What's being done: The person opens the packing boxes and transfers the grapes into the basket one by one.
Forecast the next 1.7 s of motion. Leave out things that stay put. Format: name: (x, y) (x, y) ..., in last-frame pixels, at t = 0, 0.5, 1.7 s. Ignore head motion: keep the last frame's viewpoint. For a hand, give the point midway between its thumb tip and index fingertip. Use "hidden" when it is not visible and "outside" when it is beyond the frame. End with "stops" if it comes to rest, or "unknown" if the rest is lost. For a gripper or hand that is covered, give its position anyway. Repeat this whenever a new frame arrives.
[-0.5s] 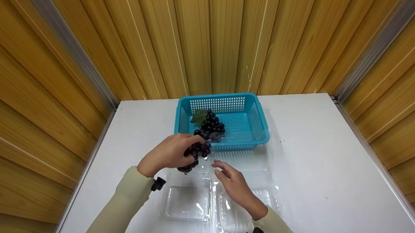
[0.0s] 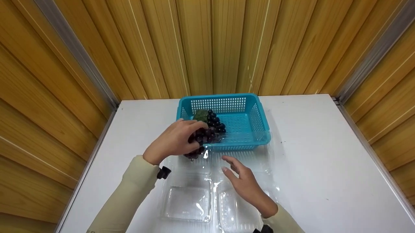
dark red-purple grape bunch: (200, 140) (203, 127) (219, 105)
left hand: (206, 137) (209, 124) (225, 102)

